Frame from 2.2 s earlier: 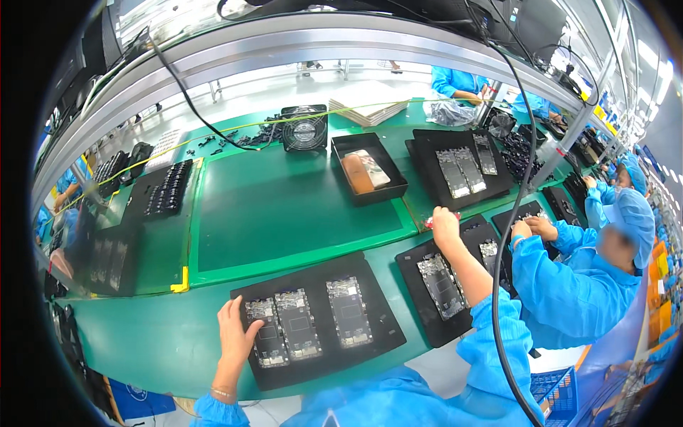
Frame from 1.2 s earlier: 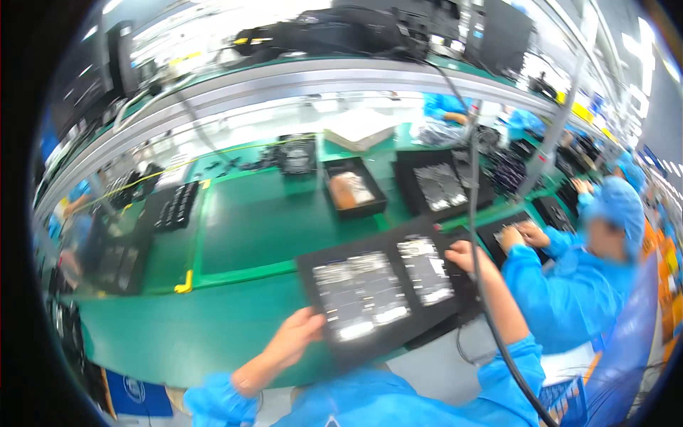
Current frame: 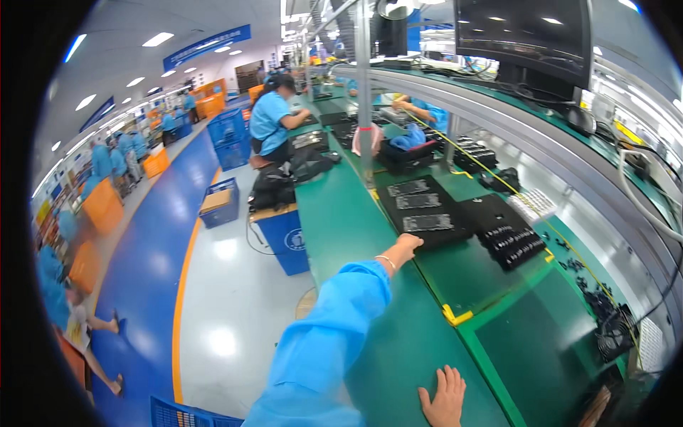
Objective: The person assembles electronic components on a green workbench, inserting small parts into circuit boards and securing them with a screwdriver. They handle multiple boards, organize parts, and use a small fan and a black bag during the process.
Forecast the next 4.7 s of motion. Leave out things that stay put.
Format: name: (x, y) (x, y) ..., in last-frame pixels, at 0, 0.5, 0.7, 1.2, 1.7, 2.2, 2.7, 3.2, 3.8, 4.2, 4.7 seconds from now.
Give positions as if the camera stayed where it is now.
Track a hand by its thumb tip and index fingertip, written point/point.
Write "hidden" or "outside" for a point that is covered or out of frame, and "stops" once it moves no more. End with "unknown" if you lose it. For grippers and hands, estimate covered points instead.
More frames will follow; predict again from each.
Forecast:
black foam mat: (422, 209) (416, 210) (423, 224) (408, 340) (450, 426) outside stops
phone circuit board: (408, 188) (404, 189) (408, 199) (384, 299) (428, 393) (424, 404) (445, 416) outside outside (444, 402) (444, 402)
phone circuit board: (417, 201) (413, 201) (416, 215) (390, 340) outside outside outside outside outside outside outside
phone circuit board: (427, 222) (424, 222) (425, 239) (418, 374) outside outside stops
left hand: (425, 241)/(417, 242) (412, 236)/(410, 238) (411, 257)/(409, 257) (413, 399)/(413, 397) outside (446, 406)/(465, 386) (446, 423)/(464, 413) outside outside outside/(500, 409) outside
right hand: (422, 389)/(442, 370) (423, 392)/(441, 372) (429, 386)/(448, 366) (462, 389)/(453, 380) outside outside (465, 424)/(469, 415) outside outside outside outside

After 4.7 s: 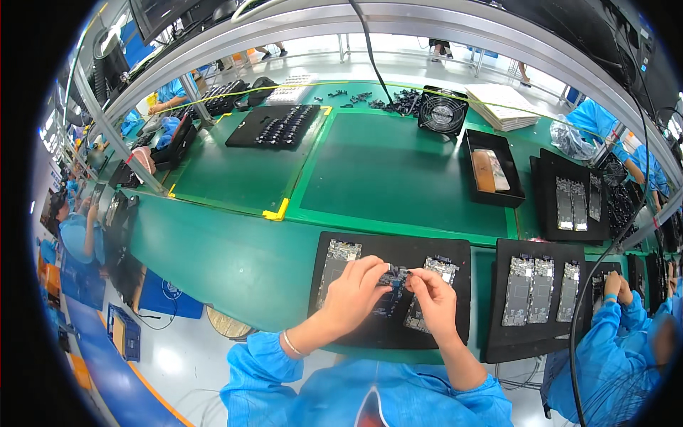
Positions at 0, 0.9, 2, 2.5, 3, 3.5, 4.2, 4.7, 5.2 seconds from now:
phone circuit board: (391, 288) (395, 304) (388, 278) (388, 278) (388, 278) (388, 278) (372, 293) (370, 295) (380, 282)
left hand: (388, 291)/(385, 267) (387, 311)/(388, 298) (425, 305)/(432, 283) (425, 311)/(435, 294) (417, 310)/(421, 292) (427, 276)/(431, 241) (371, 287)/(378, 261) (374, 288)/(381, 262) (340, 274)/(345, 241)
right hand: (413, 280)/(410, 272) (404, 303)/(411, 297) (450, 299)/(451, 292) (449, 304)/(452, 299) (444, 301)/(442, 294) (475, 268)/(471, 267) (394, 270)/(392, 268) (394, 269)/(392, 269) (402, 271)/(400, 270)

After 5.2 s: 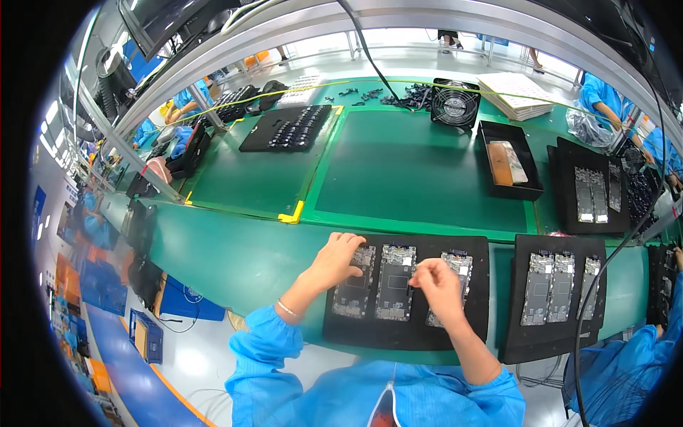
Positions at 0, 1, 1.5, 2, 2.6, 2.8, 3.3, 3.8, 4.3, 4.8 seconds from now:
black foam mat: (408, 291) (408, 291) (412, 286) (517, 311) (604, 314) stops
phone circuit board: (354, 281) (352, 290) (359, 283) (466, 301) (530, 310) stops
phone circuit board: (396, 283) (396, 283) (394, 281) (496, 301) (554, 305) stops
phone circuit board: (450, 288) (450, 288) (449, 289) (536, 308) (582, 305) stops
phone circuit board: hidden hidden hidden (353, 283) (353, 283) (353, 283) (351, 291) (365, 300) (370, 303) (350, 321)
left hand: (357, 274)/(361, 240) (352, 285)/(355, 256) (327, 286)/(325, 268) (433, 301)/(427, 281) (474, 343)/(482, 314) (393, 285)/(399, 252) (355, 281)/(350, 255) (361, 303)/(356, 285) (361, 309)/(359, 297) (346, 324)/(337, 321)
right hand: (419, 270)/(417, 269) (378, 260)/(375, 262) (471, 297)/(472, 295) (552, 301)/(550, 300) (561, 241)/(561, 239) (562, 253)/(563, 240) (390, 275)/(388, 268) (378, 295)/(376, 287) (376, 301)/(378, 295) (357, 327)/(363, 319)

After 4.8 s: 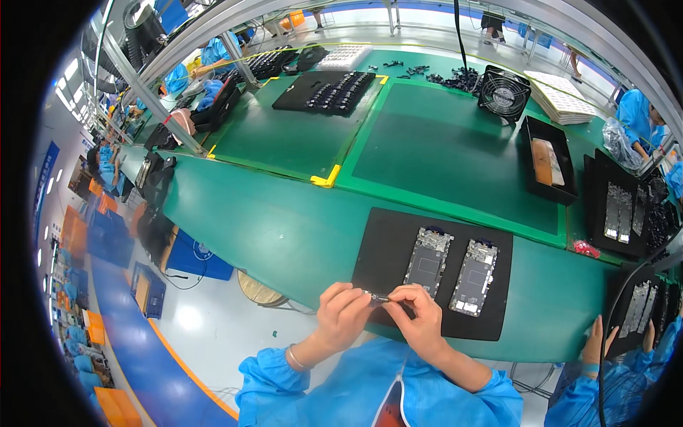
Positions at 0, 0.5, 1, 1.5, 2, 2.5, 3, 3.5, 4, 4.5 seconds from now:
phone circuit board: (378, 299) (380, 298) (393, 295) (394, 296) (396, 297) (397, 296) (408, 299) (403, 304) (379, 268) (379, 263)
phone circuit board: (428, 263) (428, 263) (428, 263) (428, 263) (428, 263) (428, 263) (428, 263) (428, 263) (428, 263) (435, 275)
left hand: (372, 301)/(367, 298) (374, 301)/(371, 297) (382, 298)/(385, 291) (381, 301)/(390, 291) (383, 302)/(391, 297) (383, 303)/(392, 290) (389, 306)/(404, 298) (388, 309)/(402, 303) (397, 246)/(393, 219) (431, 274)/(437, 250)
right hand: (385, 306)/(393, 298) (388, 302)/(395, 296) (399, 299)/(406, 291) (401, 300)/(410, 294) (402, 303)/(411, 297) (402, 301)/(412, 293) (415, 304)/(423, 297) (410, 310)/(419, 305) (460, 273)/(463, 269) (459, 266)/(457, 257)

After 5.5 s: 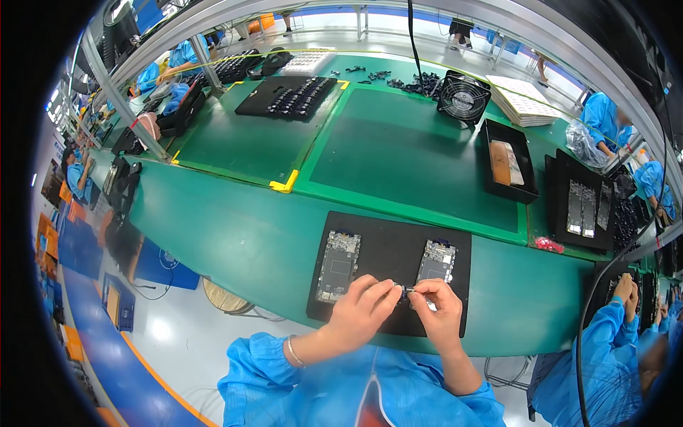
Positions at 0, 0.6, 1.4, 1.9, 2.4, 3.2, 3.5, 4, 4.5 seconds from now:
phone circuit board: (403, 294) (384, 268) (384, 268) (384, 268) (384, 268) (384, 268) (384, 268) (384, 268) (372, 283)
phone circuit board: (433, 274) (430, 278) (447, 301) (448, 305) (449, 307) (444, 307) (440, 307) (434, 282) (434, 282)
left hand: (386, 301)/(399, 290) (436, 264)/(439, 230) (434, 307)/(449, 293) (433, 311)/(450, 299) (432, 315)/(449, 302) (425, 312)/(445, 304) (431, 306)/(446, 288) (417, 262)/(423, 223) (370, 276)/(380, 248)
right hand: (412, 295)/(416, 289) (463, 267)/(462, 261) (456, 303)/(462, 297) (455, 306)/(462, 302) (460, 315)/(461, 305) (459, 306)/(458, 300) (453, 294)/(452, 292) (475, 263)/(471, 264) (396, 260)/(393, 258)

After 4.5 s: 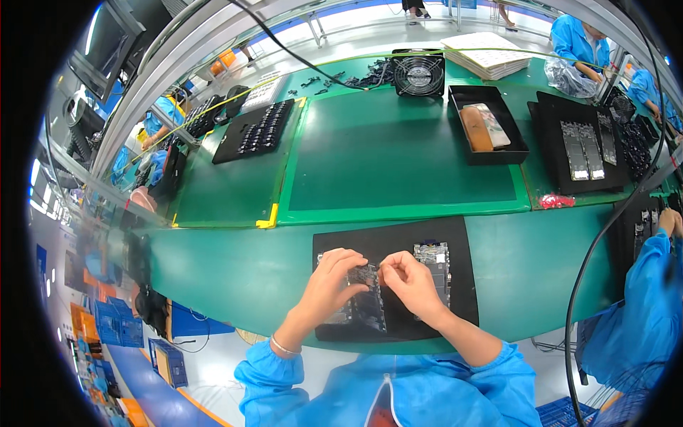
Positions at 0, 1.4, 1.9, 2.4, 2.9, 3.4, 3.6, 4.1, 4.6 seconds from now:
black foam mat: (395, 280) (395, 280) (395, 280) (395, 280) (396, 278) (398, 275) (436, 275) (557, 261) hidden
phone circuit board: (334, 288) (327, 300) (324, 305) (325, 302) (340, 282) (337, 276) (384, 285) (533, 269) hidden
phone circuit board: (366, 297) (372, 284) (372, 284) (372, 284) (376, 283) (375, 281) (421, 285) (558, 264) hidden
phone circuit board: (432, 278) (432, 278) (432, 278) (432, 278) (432, 279) (429, 279) (474, 277) (589, 259) hidden
left hand: (364, 290)/(363, 262) (328, 288)/(325, 261) (324, 293)/(317, 268) (324, 290)/(320, 266) (332, 276)/(316, 243) (321, 304)/(319, 282) (357, 306)/(358, 282) (483, 321)/(492, 301) (347, 309)/(335, 291)
right hand: (384, 269)/(382, 266) (361, 269)/(360, 269) (337, 274)/(337, 272) (348, 267)/(344, 267) (537, 203)/(540, 201) (516, 237)/(519, 227) (494, 277)/(503, 262) (520, 281)/(523, 269) (465, 278)/(469, 257)

